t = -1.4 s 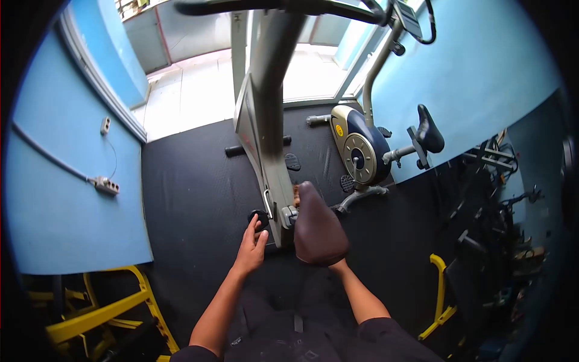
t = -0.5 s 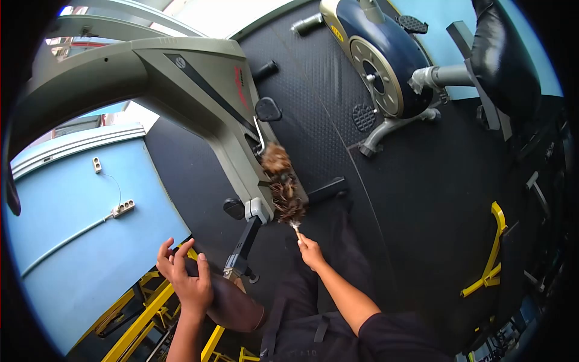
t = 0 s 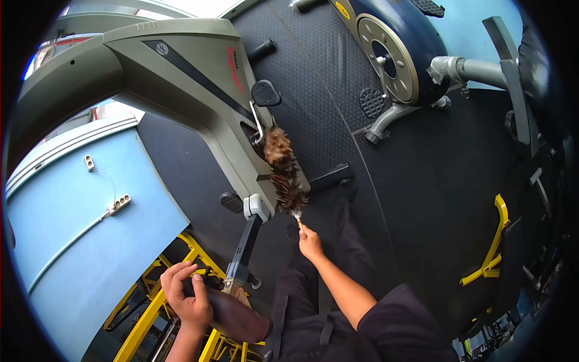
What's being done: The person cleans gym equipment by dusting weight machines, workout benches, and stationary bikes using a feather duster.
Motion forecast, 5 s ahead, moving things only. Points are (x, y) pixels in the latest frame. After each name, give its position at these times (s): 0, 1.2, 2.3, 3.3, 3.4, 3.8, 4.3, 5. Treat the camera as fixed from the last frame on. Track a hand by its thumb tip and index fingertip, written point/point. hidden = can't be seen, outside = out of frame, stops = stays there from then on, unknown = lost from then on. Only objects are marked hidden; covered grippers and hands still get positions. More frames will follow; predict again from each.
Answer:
brown feather duster: (286, 176) (201, 25) (103, 64) (163, 232) (192, 280) (232, 329) (296, 319) (435, 290)
left hand: (197, 277)/(194, 271) (197, 276)/(196, 271) (192, 286)/(190, 284) (174, 288)/(174, 273) (163, 279)/(167, 260) (160, 292)/(179, 279) (219, 334)/(202, 315) outside
right hand: (300, 230)/(301, 223) (219, 55)/(220, 57) (132, 147)/(132, 127) (274, 326)/(273, 309) (291, 353)/(292, 340) outside outside/(325, 356) (426, 333)/(433, 320)

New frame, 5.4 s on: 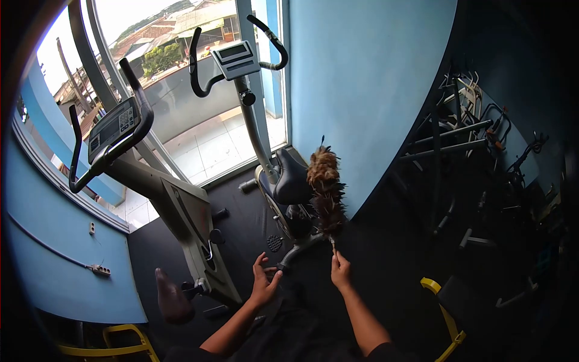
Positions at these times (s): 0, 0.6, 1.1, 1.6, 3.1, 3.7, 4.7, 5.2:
brown feather duster: (327, 197) (316, 169) (310, 176) (279, 166) (306, 203) (307, 186) (307, 229) (277, 223)
left hand: (280, 274)/(262, 254) (297, 177)/(283, 162) (297, 158)/(277, 157) (295, 164)/(272, 168) (293, 164)/(271, 167) (295, 161)/(277, 157) (292, 158)/(279, 160) (236, 208)/(234, 205)
right hand: (333, 256)/(334, 249) (361, 202)/(359, 199) (343, 191)/(340, 192) (296, 183)/(295, 184) (318, 215)/(315, 216) (333, 203)/(330, 201) (331, 241)/(327, 241) (304, 244)/(298, 236)

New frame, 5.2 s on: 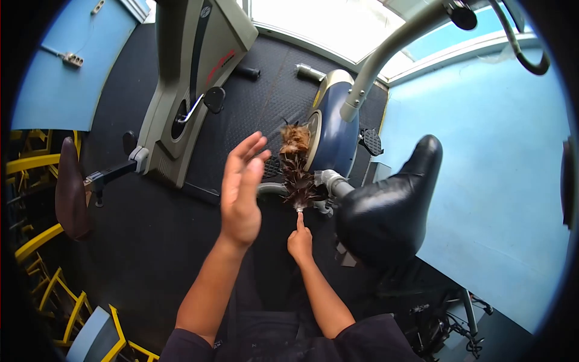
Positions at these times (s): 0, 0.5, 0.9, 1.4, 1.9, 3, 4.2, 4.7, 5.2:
brown feather duster: (297, 171) (304, 101) (278, 130) (329, 75) (277, 199) (501, 53) (491, 61) outside hidden
left hand: (255, 161)/(259, 135) (194, 215)/(192, 206) (192, 206)/(192, 197) (199, 191)/(201, 184) (204, 195)/(206, 186) (328, 180)/(324, 149) (434, 66)/(420, 46) unknown
right hand: (297, 233)/(301, 215) (308, 143)/(317, 135) (295, 140)/(300, 140) (333, 102)/(338, 100) (274, 254)/(285, 236) (508, 178)/(512, 149) (484, 182)/(494, 161) (502, 130)/(509, 101) (481, 33)/(481, 19)

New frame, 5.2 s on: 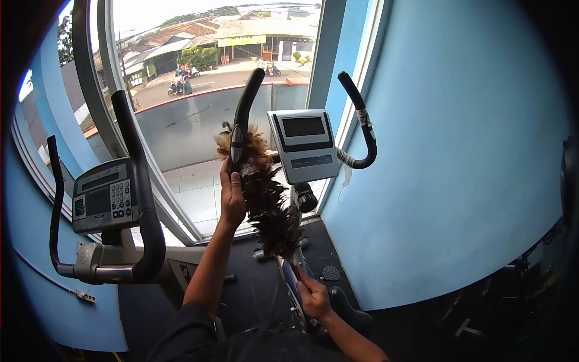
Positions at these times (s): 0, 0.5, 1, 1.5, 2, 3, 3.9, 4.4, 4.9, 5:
brown feather duster: (263, 199) (330, 158) (359, 187) (393, 183) (389, 120) (420, 324) outside hidden hidden hidden
left hand: (238, 174)/(234, 158) (246, 151)/(233, 129) (301, 192)/(305, 170) (300, 188)/(309, 171) (301, 188)/(309, 172) (382, 350)/(393, 335) outside outside outside outside
right hand: (300, 284)/(299, 268) (336, 239)/(338, 224) (369, 257)/(373, 243) (388, 267)/(394, 254) (394, 201)/(398, 189) outside outside unknown

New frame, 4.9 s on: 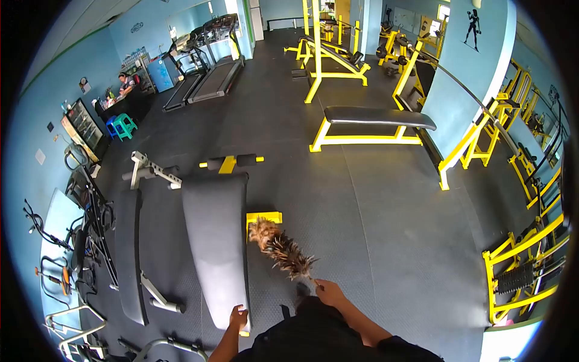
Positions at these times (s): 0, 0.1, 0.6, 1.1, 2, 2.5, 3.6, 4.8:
brown feather duster: (284, 252) (275, 229) (243, 168) (229, 157) (204, 174) (240, 154) (219, 179) (194, 231)
left hand: (247, 311)/(242, 306) (244, 299)/(238, 294) (234, 230)/(228, 223) (239, 190)/(227, 183) (229, 181)/(225, 179) (233, 183)/(226, 181) (232, 215)/(227, 219) (234, 258)/(243, 268)
right hand: (317, 289)/(315, 282) (312, 265)/(309, 258) (278, 196)/(274, 187) (257, 162)/(253, 160) (245, 166)/(235, 163) (264, 166)/(258, 161) (261, 184)/(252, 180) (225, 210)/(216, 212)

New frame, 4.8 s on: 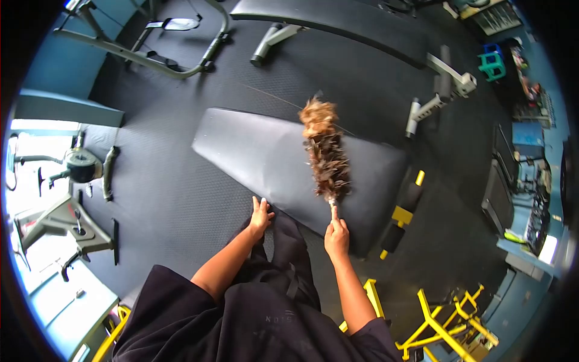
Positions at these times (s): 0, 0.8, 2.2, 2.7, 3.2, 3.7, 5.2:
brown feather duster: (326, 156) (230, 138) (397, 235) (379, 262) (333, 226) (350, 202) (293, 213)
left hand: (264, 198)/(252, 197) (258, 198)/(245, 189) (258, 176)/(259, 166) (379, 260)/(384, 257) (375, 248)/(377, 246) (375, 252)/(373, 242) (379, 248)/(375, 244)
right hand: (331, 223)/(335, 207) (272, 165)/(263, 155) (338, 258)/(352, 258) (342, 294)/(349, 292) (310, 261)/(316, 253) (331, 222)/(333, 217) (267, 241)/(269, 235)

